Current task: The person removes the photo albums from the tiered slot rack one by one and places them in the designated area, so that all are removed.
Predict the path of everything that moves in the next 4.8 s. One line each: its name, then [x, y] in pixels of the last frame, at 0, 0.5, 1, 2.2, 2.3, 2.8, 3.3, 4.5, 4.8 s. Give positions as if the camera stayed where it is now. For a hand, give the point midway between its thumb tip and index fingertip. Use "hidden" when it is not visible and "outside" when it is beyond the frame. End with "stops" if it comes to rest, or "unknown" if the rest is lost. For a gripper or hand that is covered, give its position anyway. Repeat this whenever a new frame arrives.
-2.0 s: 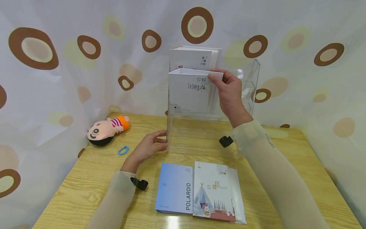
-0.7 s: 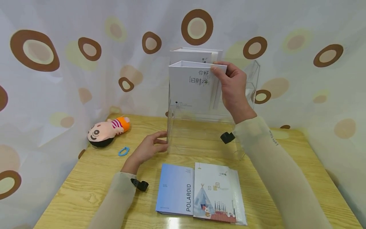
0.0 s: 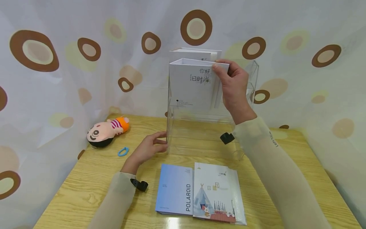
white photo album with black Chinese lettering: [196, 85] [202, 87] [207, 92] [221, 120] [225, 122] [245, 139] [262, 155] [272, 192] [272, 192]
right hand: [217, 66] [224, 66] [228, 70] [246, 100] [249, 103] [269, 120] [287, 135] [288, 161] [288, 162]

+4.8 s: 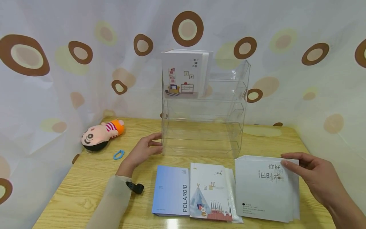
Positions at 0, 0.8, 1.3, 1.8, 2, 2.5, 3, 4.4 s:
white photo album with black Chinese lettering: [266, 189] [263, 193] [262, 192] [259, 193] stops
right hand: [281, 159] [273, 162] [271, 162] [266, 162] [264, 163] [263, 166] stops

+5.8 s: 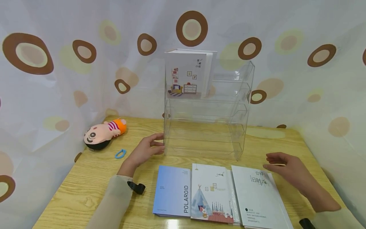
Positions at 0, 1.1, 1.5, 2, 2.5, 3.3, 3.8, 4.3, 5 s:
right hand: [265, 158] [231, 108] [223, 91] [216, 73] [211, 65] [206, 57] [206, 56] [208, 54] [211, 52]

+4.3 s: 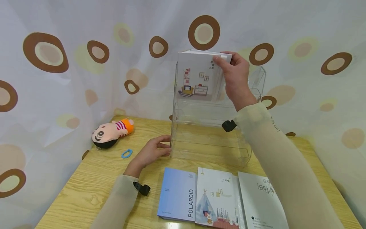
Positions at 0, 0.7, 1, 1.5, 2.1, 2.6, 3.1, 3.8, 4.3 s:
white photo album with living room illustration: [202, 76] [204, 75] [204, 74] [206, 73] [213, 78] [224, 88] [224, 88] [245, 117] [266, 140]
left hand: [176, 142] [175, 142] [175, 142] [174, 141] [173, 140] [174, 140] [167, 129] unknown
right hand: [219, 58] [222, 56] [223, 56] [224, 54] [233, 58] [245, 68] [246, 70] [267, 101] [290, 123]

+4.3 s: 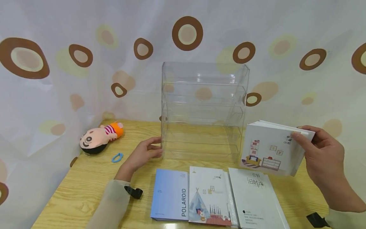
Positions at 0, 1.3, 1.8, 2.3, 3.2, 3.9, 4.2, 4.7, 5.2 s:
white photo album with living room illustration: [274, 149] [310, 194] [309, 196] [309, 198] [301, 198] [298, 201] stops
right hand: [294, 132] [322, 161] unknown

